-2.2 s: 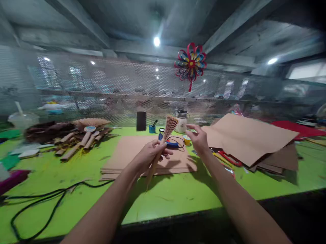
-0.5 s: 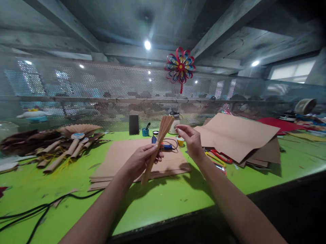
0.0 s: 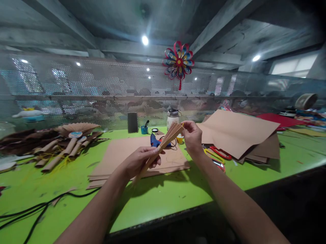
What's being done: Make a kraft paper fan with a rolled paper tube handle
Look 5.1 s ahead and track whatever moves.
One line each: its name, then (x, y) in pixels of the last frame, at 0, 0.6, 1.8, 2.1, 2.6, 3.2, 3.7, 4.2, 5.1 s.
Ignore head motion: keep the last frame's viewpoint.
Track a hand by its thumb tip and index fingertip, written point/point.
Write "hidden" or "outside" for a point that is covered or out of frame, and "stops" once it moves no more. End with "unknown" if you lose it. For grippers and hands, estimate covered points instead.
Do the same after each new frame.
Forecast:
pleated kraft paper fan with yellow string: (161, 147) (152, 143) (149, 141) (146, 142) (151, 137) (146, 140) (151, 136) (154, 135) (106, 126)
left hand: (160, 150)/(163, 155) (155, 145)/(156, 149) (153, 139)/(152, 142) (149, 137)/(149, 140) (138, 132)/(138, 135) (110, 126)/(117, 128) (151, 138)/(153, 145) (156, 138)/(162, 144) (117, 128)/(121, 131)
right hand: (179, 126)/(181, 124) (184, 124)/(182, 120) (150, 154)/(153, 164) (147, 159)/(149, 160) (153, 152)/(152, 151) (152, 157)/(152, 154) (153, 151)/(152, 148) (154, 149)/(154, 148) (145, 174)/(143, 174)

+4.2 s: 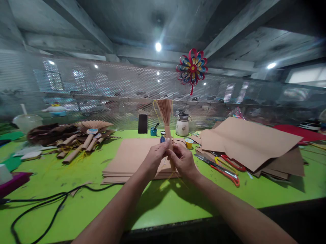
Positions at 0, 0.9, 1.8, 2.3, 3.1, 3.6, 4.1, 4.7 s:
pleated kraft paper fan with yellow string: (169, 137) (125, 125) (142, 125) (133, 125) (144, 129) (156, 134) (146, 145) (144, 157)
left hand: (171, 141)/(176, 147) (134, 128)/(137, 131) (149, 130)/(152, 132) (143, 130)/(144, 133) (152, 133)/(156, 137) (163, 140)/(165, 146) (161, 148)/(163, 138) (158, 159)/(159, 162)
right hand: (168, 151)/(167, 150) (159, 175)/(156, 175) (162, 158)/(158, 168) (163, 162)/(165, 172) (161, 155)/(163, 165) (169, 147)/(170, 155) (167, 156)/(168, 164) (170, 158)/(171, 165)

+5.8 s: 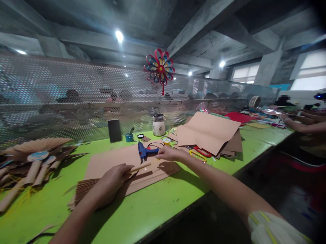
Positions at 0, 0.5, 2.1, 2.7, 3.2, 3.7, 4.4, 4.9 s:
pleated kraft paper fan with yellow string: (112, 179) (102, 181) (101, 183) (100, 184) (100, 185) (98, 185) (99, 185) (101, 184)
left hand: (133, 172)/(135, 173) (123, 172)/(122, 179) (122, 175)/(120, 182) unknown
right hand: (156, 157)/(161, 160) (183, 142)/(186, 143) (186, 140)/(188, 143) (180, 145)/(180, 145) (175, 147)/(178, 144) (179, 139)/(183, 142) (184, 144)/(183, 141) (185, 142)/(186, 144)

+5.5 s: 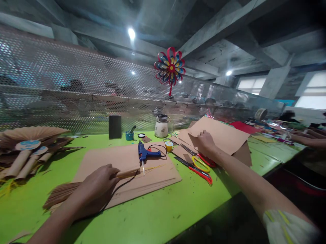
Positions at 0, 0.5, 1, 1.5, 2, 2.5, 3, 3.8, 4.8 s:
long kraft paper strip: (186, 139) (184, 137) (183, 137) (182, 137) (187, 127) (167, 171) (155, 189) (156, 182) (157, 179)
large kraft paper sheet: (220, 136) (219, 144) stops
left hand: (121, 174)/(118, 182) (120, 176)/(120, 180) (122, 177)/(123, 176) (118, 170)/(121, 166) (127, 162)/(124, 166) (163, 167)/(165, 166) (160, 183)/(161, 178) (159, 187)/(160, 178) (158, 186)/(160, 179)
right hand: (199, 145)/(199, 140) (181, 142)/(183, 141) (179, 135)/(180, 134) (179, 130)/(180, 129) (184, 109)/(182, 112) (157, 132)/(160, 139) (186, 157)/(192, 165) (193, 175)/(194, 169) (200, 171)/(196, 169)

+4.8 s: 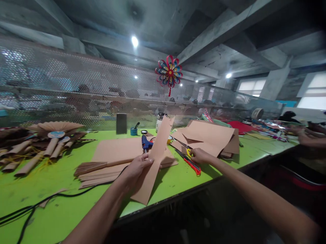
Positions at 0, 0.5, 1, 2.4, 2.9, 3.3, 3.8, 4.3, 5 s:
long kraft paper strip: (156, 155) (153, 156) (153, 156) (158, 150) (162, 155) (164, 157) stops
scissors with red and yellow handles: (190, 150) (190, 150) (199, 154) (203, 170) (191, 176) (192, 179) (190, 180) (190, 182) (191, 183)
left hand: (157, 160)/(159, 157) (155, 156)/(156, 158) (152, 157)/(149, 162) (156, 156)/(157, 158) (159, 160)/(162, 164) (159, 162)/(163, 168) stops
right hand: (193, 158)/(191, 157) (196, 158)/(193, 154) (208, 160)/(202, 158) (208, 182)/(198, 175) (193, 192)/(183, 178) (197, 196)/(185, 183) (192, 200)/(183, 183) stops

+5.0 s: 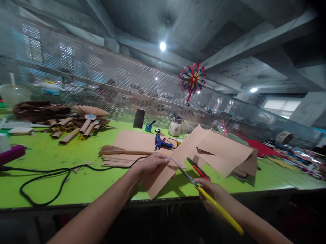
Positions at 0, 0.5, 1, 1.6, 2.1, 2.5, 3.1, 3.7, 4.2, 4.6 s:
long kraft paper strip: (179, 156) (179, 156) (176, 160) (175, 165) (175, 165) (175, 165) (173, 162) (198, 142) (193, 141) (193, 141)
short kraft paper piece: hidden hidden hidden (163, 176) (160, 174) (158, 170) (159, 168) (162, 167) (162, 164) (163, 155)
scissors with red and yellow handles: (200, 189) (200, 190) (199, 191) (198, 191) (207, 181) (205, 163) (207, 164) stops
left hand: (172, 161)/(175, 166) (172, 162)/(174, 166) (172, 161)/(173, 167) (172, 163)/(170, 169) (169, 162)/(167, 161) (165, 157)/(164, 154) (165, 156)/(162, 153) (163, 158)/(160, 155) (163, 149)/(159, 150) (166, 153)/(162, 157)
right hand: (200, 207)/(190, 185) (199, 207)/(190, 187) (200, 208)/(189, 190) (201, 205)/(188, 187) (208, 189)/(199, 175) (207, 166)/(206, 161) (169, 166)/(177, 155) (201, 144)/(202, 140) (161, 147)/(163, 152) (168, 141)/(169, 148)

